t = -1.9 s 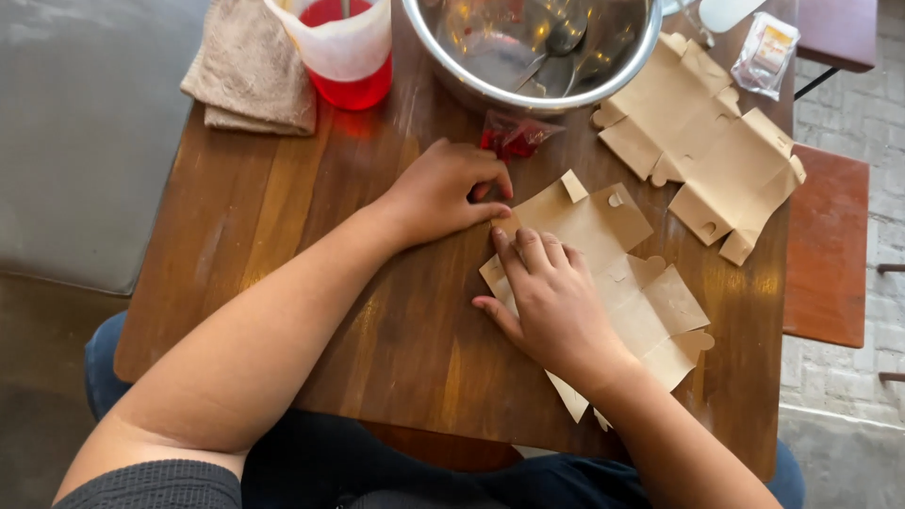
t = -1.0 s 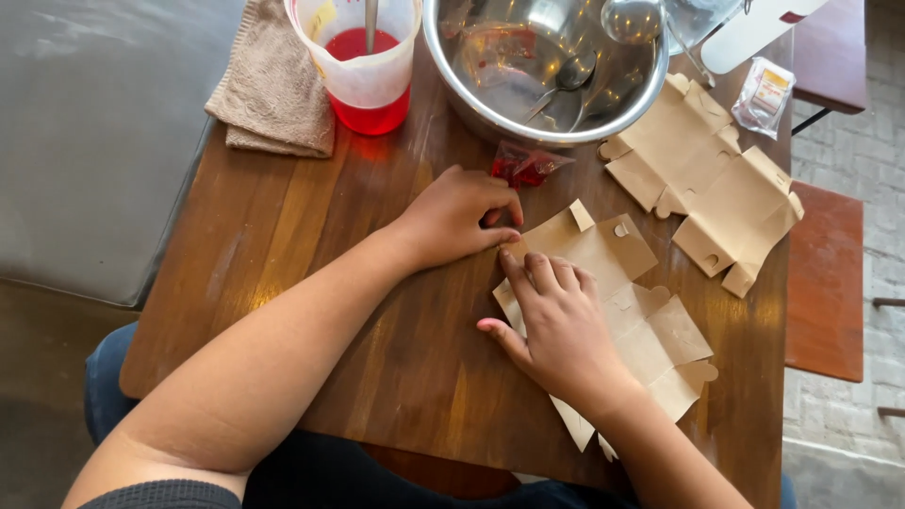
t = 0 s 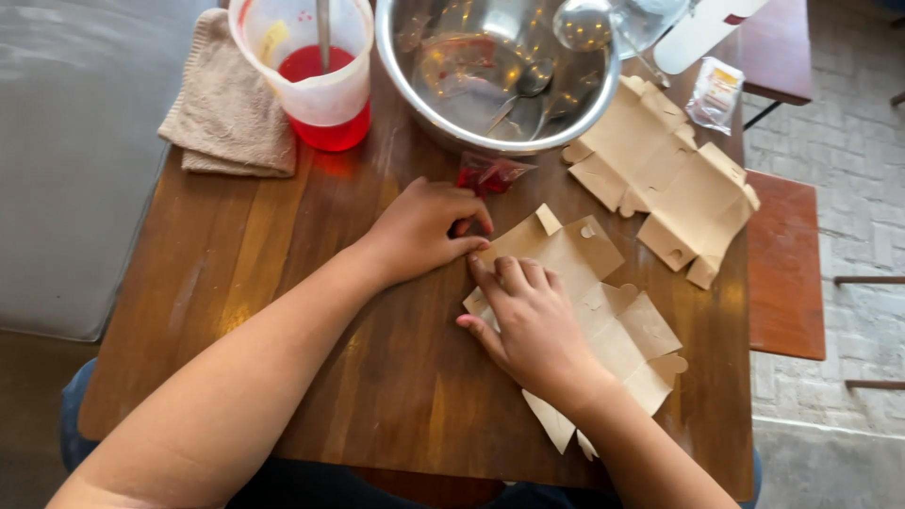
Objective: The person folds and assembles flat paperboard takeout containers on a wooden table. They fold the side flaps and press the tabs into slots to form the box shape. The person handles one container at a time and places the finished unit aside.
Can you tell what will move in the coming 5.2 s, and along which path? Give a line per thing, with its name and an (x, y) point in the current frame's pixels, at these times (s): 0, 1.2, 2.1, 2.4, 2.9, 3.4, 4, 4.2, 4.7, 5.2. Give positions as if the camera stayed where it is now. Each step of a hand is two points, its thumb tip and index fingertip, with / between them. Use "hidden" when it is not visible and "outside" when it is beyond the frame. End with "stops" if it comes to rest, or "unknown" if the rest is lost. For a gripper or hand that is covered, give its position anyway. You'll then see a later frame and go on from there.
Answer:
right hand: (459, 322)/(475, 266) (491, 321)/(482, 285) (469, 317)/(476, 274) (464, 323)/(480, 278) (487, 302)/(477, 267) (472, 326)/(480, 283) (453, 331)/(473, 265) (459, 339)/(478, 276) (462, 316)/(473, 269) (465, 331)/(479, 281)

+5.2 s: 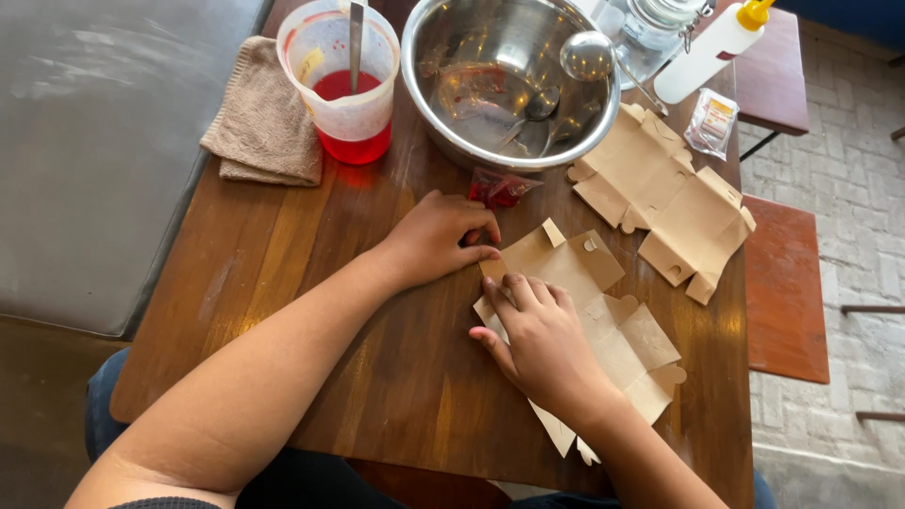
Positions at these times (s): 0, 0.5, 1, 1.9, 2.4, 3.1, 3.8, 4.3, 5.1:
right hand: (474, 332)/(488, 286) (468, 321)/(484, 276) (477, 332)/(490, 292) (476, 326)/(489, 286) (468, 321)/(484, 276) (465, 336)/(490, 287) (448, 332)/(481, 269) (464, 334)/(489, 288) (455, 329)/(480, 270)

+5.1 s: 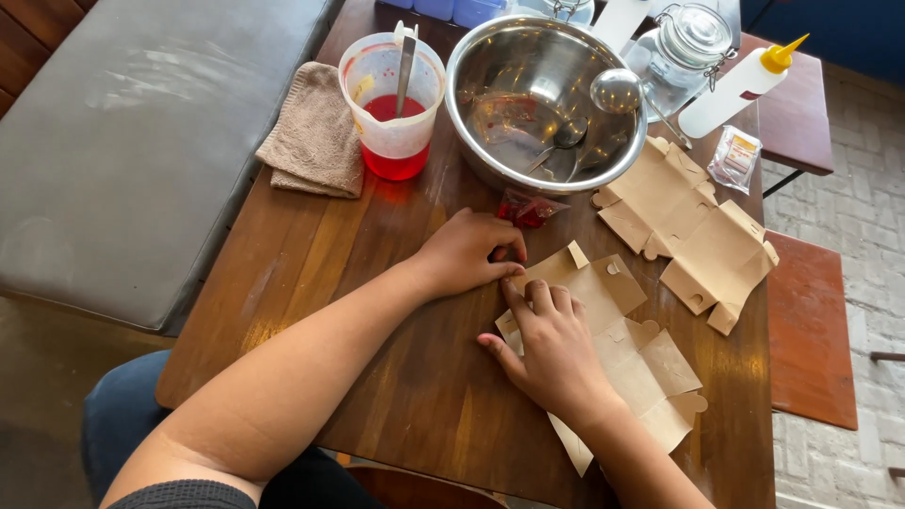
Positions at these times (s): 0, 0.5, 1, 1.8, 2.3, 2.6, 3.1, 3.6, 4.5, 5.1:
right hand: (482, 341)/(508, 286) (498, 341)/(512, 304) (489, 332)/(507, 287) (492, 337)/(511, 295) (495, 340)/(512, 300) (498, 343)/(512, 305) (488, 329)/(506, 282) (501, 337)/(512, 298) (498, 339)/(511, 305) (488, 333)/(507, 288)

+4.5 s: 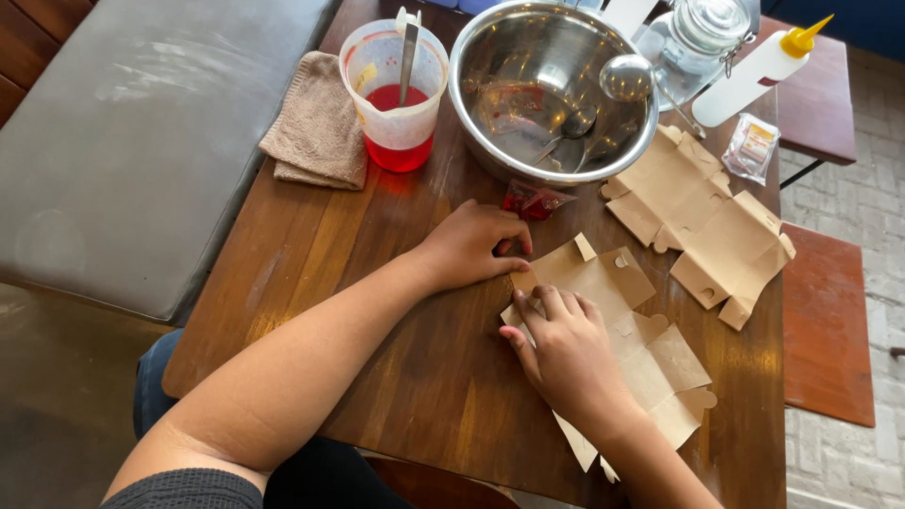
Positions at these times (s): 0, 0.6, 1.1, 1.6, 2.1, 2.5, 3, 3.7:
right hand: (503, 331)/(517, 296) (493, 324)/(513, 279) (505, 333)/(519, 297) (496, 320)/(515, 281) (497, 332)/(515, 286) (498, 333)/(517, 291) (495, 328)/(514, 286) (498, 320)/(512, 278)

